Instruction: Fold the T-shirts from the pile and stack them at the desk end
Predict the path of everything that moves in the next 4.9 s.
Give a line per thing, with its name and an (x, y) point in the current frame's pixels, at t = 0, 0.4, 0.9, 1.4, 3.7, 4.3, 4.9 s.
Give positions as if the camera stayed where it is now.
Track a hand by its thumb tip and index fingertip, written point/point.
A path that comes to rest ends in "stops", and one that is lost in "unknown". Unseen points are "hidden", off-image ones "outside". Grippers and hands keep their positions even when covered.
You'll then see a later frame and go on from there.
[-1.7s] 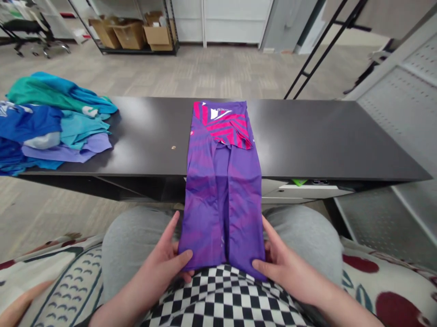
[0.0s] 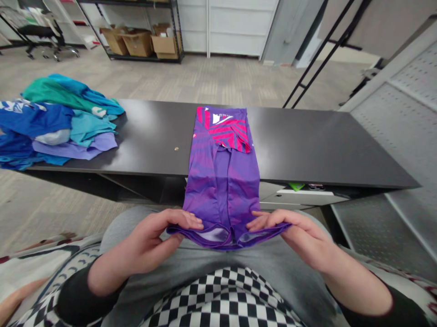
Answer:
purple T-shirt with pink stripes: (223, 177) (229, 150) (223, 146) (223, 143) (229, 188) (228, 163) (231, 143)
left hand: (181, 234)/(192, 227) (200, 127)/(202, 125) (200, 105)/(199, 99) (201, 107)/(200, 111) (183, 147)/(195, 147) (204, 121)/(204, 124) (210, 106)/(212, 100)
right hand: (277, 223)/(265, 228) (275, 135)/(261, 133) (247, 103)/(247, 97) (248, 109)/(248, 114) (280, 160)/(276, 164) (250, 124)/(250, 126) (250, 103)/(249, 107)

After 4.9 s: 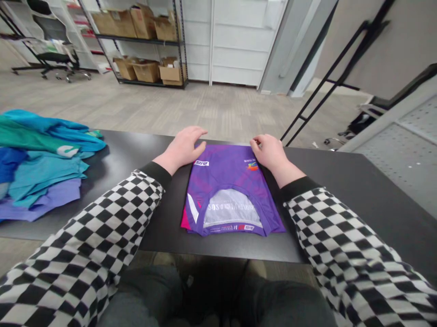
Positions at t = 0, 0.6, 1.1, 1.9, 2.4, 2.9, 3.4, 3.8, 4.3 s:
purple T-shirt with pink stripes: (229, 186) (213, 177) (214, 180) (241, 200) (251, 196) (290, 208) (286, 208) (287, 210) (347, 189)
left hand: (205, 146)/(209, 138) (196, 158)/(181, 162) (197, 165)/(200, 161) (206, 167)/(212, 166) (202, 164)/(205, 164) (204, 167)/(209, 166) (204, 168)/(209, 167) (206, 169)/(208, 166) (205, 168)/(206, 165)
right hand: (251, 142)/(251, 145) (252, 155)/(249, 158) (239, 177)/(240, 182) (247, 167)/(254, 162) (231, 190)/(241, 167) (293, 182)/(293, 159) (255, 201)/(268, 179) (253, 202)/(266, 179) (319, 182)/(326, 169)

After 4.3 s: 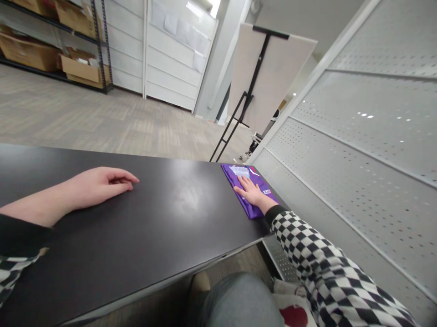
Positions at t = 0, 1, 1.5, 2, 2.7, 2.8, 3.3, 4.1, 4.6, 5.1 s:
purple T-shirt with pink stripes: (249, 189) (260, 188) stops
green Suzhou Marathon T-shirt: hidden hidden hidden hidden hidden hidden hidden (117, 190) (170, 196) (149, 205)
left hand: (135, 187)/(136, 183) (124, 184)/(129, 182) unknown
right hand: (235, 187)/(238, 177) (178, 170)/(178, 158) (196, 169)/(192, 163) (195, 169)/(190, 166) (193, 171)/(191, 169) (193, 171)/(190, 169) (193, 172)/(190, 169) (188, 175)/(183, 168) (197, 162)/(193, 166) (202, 160)/(197, 166)

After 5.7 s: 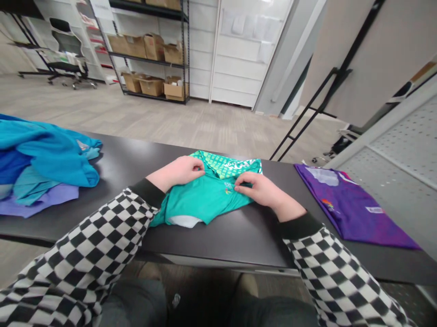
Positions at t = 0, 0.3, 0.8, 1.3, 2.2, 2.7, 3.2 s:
green Suzhou Marathon T-shirt: (208, 191) (214, 188) (216, 183) (233, 177) (217, 173) (222, 193) (219, 278)
left hand: (205, 171)/(202, 175) (215, 196)/(218, 190) (219, 152)/(214, 164) (213, 175)/(211, 173) (193, 158)/(195, 158) (156, 172)/(161, 179) (130, 183)/(141, 187)
right hand: (235, 188)/(235, 187) (252, 165)/(251, 166) (217, 183)/(224, 190) (264, 159)/(261, 159) (245, 173)/(248, 178) (298, 191)/(290, 194) unknown

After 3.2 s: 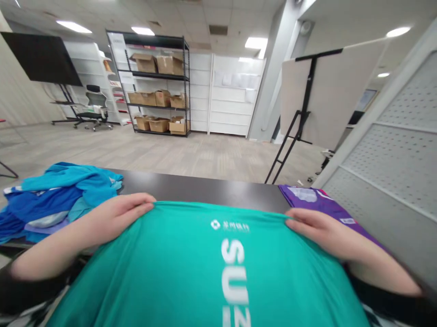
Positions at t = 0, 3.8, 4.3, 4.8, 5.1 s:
green Suzhou Marathon T-shirt: (215, 272) (217, 218) (217, 217) (211, 228) (204, 227)
left hand: (154, 202)/(159, 207) (145, 202)/(145, 201) (136, 200)/(137, 199) (164, 202)/(162, 191) (163, 197)/(162, 185)

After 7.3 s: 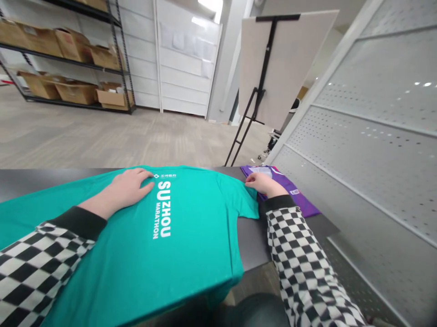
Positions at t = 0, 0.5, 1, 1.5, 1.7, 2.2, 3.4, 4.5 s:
right hand: (247, 185)/(246, 185) (247, 185)/(248, 186) (250, 182)/(250, 184) (239, 174)/(239, 173) (222, 192)/(227, 197) (242, 274)/(254, 293) (259, 257)/(272, 285) (246, 211)/(238, 205)

